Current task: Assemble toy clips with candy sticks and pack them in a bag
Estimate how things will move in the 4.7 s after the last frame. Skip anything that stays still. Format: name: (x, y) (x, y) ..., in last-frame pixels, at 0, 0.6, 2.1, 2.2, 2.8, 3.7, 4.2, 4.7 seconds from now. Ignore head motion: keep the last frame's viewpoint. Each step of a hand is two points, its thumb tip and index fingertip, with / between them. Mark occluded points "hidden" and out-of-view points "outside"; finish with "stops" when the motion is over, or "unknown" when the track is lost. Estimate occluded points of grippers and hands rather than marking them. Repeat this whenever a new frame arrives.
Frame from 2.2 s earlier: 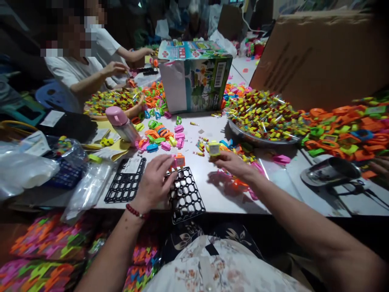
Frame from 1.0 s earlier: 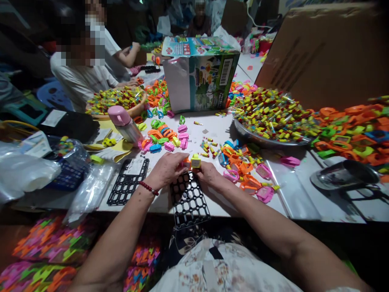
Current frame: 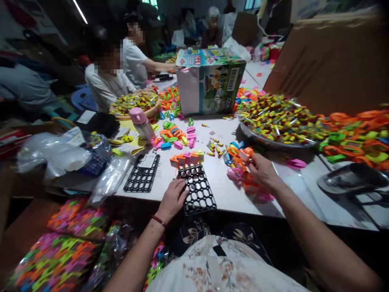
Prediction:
orange toy clip with candy stick: (246, 155) (183, 171) (183, 170) (183, 170) (183, 170) (183, 170) (183, 170) hidden
pink toy clip with candy stick: (264, 195) (264, 195) (200, 170) (197, 170) (193, 169) (188, 168) (188, 168) hidden
orange toy clip with candy stick: hidden (246, 183) (246, 183) (246, 183) (246, 183) (249, 180) (219, 171) (198, 167)
left hand: (187, 190)/(188, 183) (189, 191)/(191, 191) (186, 178)/(188, 177) (186, 179)/(188, 177) (185, 179)/(188, 178) (187, 177)/(186, 175) (185, 179)/(173, 169) (190, 174)/(194, 159)
right hand: (243, 166)/(239, 162) (186, 178)/(184, 181) (193, 179)/(193, 179) (191, 177)/(190, 177) (193, 176)/(189, 178) (255, 183)/(250, 176) (213, 179)/(211, 180) (196, 175)/(191, 175)

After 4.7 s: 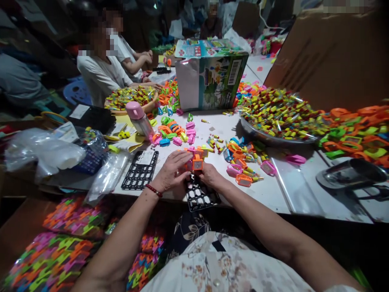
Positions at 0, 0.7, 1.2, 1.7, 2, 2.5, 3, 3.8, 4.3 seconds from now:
orange toy clip with candy stick: (244, 180) (244, 180) (244, 180) (239, 181) (217, 185) (204, 162) (199, 162) hidden hidden
pink toy clip with candy stick: (234, 170) (234, 170) (234, 170) (234, 170) (234, 170) (234, 170) (234, 170) (230, 167) (208, 160)
left hand: (190, 172)/(194, 156) (188, 169)/(196, 156) (191, 168)/(202, 156) (195, 165)/(203, 157) (195, 165)/(203, 157) (196, 167)/(201, 153) (195, 168)/(202, 154) (199, 164)/(205, 156) (200, 165)/(206, 156)
right hand: (195, 172)/(191, 172) (195, 171)/(189, 170) (215, 174)/(210, 168) (247, 183)/(241, 176) (223, 183)/(219, 182) (203, 171)/(199, 167) (201, 170)/(196, 169) (225, 174)/(223, 173) (207, 169)/(201, 167)

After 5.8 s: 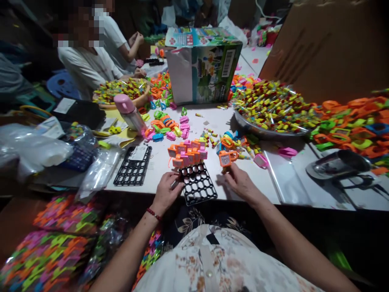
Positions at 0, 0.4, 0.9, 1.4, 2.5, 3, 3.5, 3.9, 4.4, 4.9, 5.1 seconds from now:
orange toy clip with candy stick: (226, 160) (185, 170) (178, 171) stops
orange toy clip with candy stick: hidden (228, 158) (228, 158) (229, 158) (189, 168) stops
pink toy clip with candy stick: (261, 161) (261, 161) (261, 161) (261, 161) (261, 161) (261, 161) (235, 162) (225, 159) (195, 165) stops
left hand: (181, 183)/(181, 178) (182, 184)/(183, 177) (181, 184)/(181, 178) (185, 176)/(185, 178) stops
right hand: (224, 174)/(222, 173) (184, 176)/(182, 179) (184, 178)/(183, 177) (240, 162)/(238, 162) (190, 176)/(187, 175) (236, 158)/(232, 154) (248, 159)/(242, 155) (228, 170)/(226, 169) (193, 170)/(191, 170) (192, 173)/(189, 172) (207, 164)/(207, 161)

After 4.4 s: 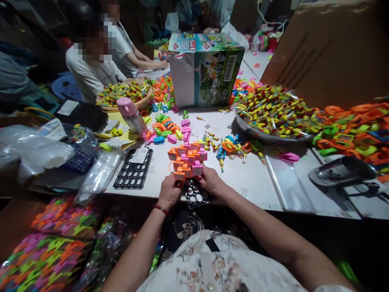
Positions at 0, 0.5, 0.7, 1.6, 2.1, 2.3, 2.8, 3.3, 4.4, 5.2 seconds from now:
orange toy clip with candy stick: hidden (229, 146) (229, 146) (207, 166) (202, 166) (201, 166) (202, 166) (202, 166) (202, 166) hidden
orange toy clip with candy stick: hidden hidden hidden (229, 151) (229, 151) (229, 151) (230, 149) (211, 162) (208, 164) (208, 164)
blue toy clip with candy stick: hidden hidden hidden (221, 152) (221, 152) (221, 152) (221, 152) (221, 152) (226, 153) (186, 185)
right hand: (195, 174)/(193, 173) (194, 176)/(190, 176) (209, 168)/(209, 165) (203, 174)/(200, 172) (202, 173)/(198, 176) (203, 173)/(199, 176) (230, 163)/(228, 160) (209, 171)/(202, 170) (222, 166)/(222, 165) (190, 190)/(187, 188)

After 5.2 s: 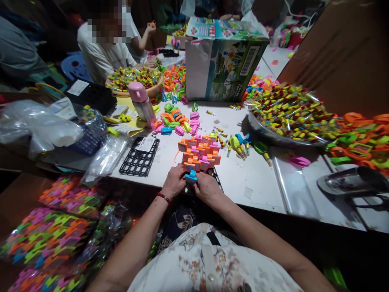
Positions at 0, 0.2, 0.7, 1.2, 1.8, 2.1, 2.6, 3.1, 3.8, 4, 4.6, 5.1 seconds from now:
blue toy clip with candy stick: (191, 178) (190, 177) (190, 176) (198, 172) (198, 174) (198, 174) (198, 174) (198, 174) (198, 174) (198, 174) hidden hidden
yellow toy clip with candy stick: (235, 144) (235, 144) (235, 144) (235, 144) (235, 141) (238, 150) (205, 173) (204, 176) (200, 170) (200, 170) hidden hidden
blue toy clip with candy stick: (239, 139) (239, 139) (239, 139) (239, 139) (239, 139) (239, 139) (239, 139) (239, 139) (238, 136) (231, 157) (212, 168) (212, 167)
left hand: (186, 175)/(193, 172) (187, 175)/(193, 173) (179, 173)/(180, 170) (186, 175)/(187, 168) (193, 179)/(191, 181) (193, 182)/(191, 184) (190, 183)/(194, 185) (190, 183)/(194, 183) (186, 178)/(185, 173) (190, 179)/(193, 165) (202, 175)/(210, 164) (204, 171)/(217, 163)
right hand: (194, 183)/(190, 181) (194, 182)/(190, 181) (191, 182)/(188, 179) (190, 180)/(185, 176) (238, 150)/(238, 149) (229, 162)/(227, 161) (202, 181)/(197, 181) (202, 183)/(195, 179) (241, 144)/(239, 147) (223, 164)/(221, 163) (207, 176)/(200, 172) (206, 175)/(200, 171)

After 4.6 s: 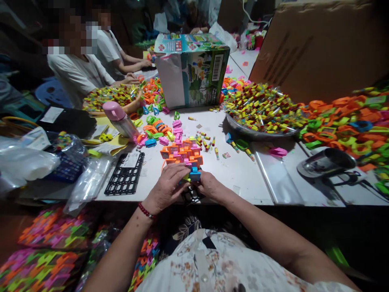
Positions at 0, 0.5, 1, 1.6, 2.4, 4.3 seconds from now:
green toy clip with candy stick: (242, 144) (242, 144) (236, 144) (202, 170) (199, 174) hidden
left hand: (187, 183)/(192, 171) (189, 179)/(199, 169) (189, 179)/(199, 168) (191, 180)/(198, 169) (195, 176)/(205, 166) (197, 174)/(205, 160)
right hand: (195, 182)/(188, 180) (195, 182)/(188, 178) (242, 156)/(242, 156) (200, 180)/(196, 180) (225, 147)/(227, 147) (248, 145)/(249, 145)

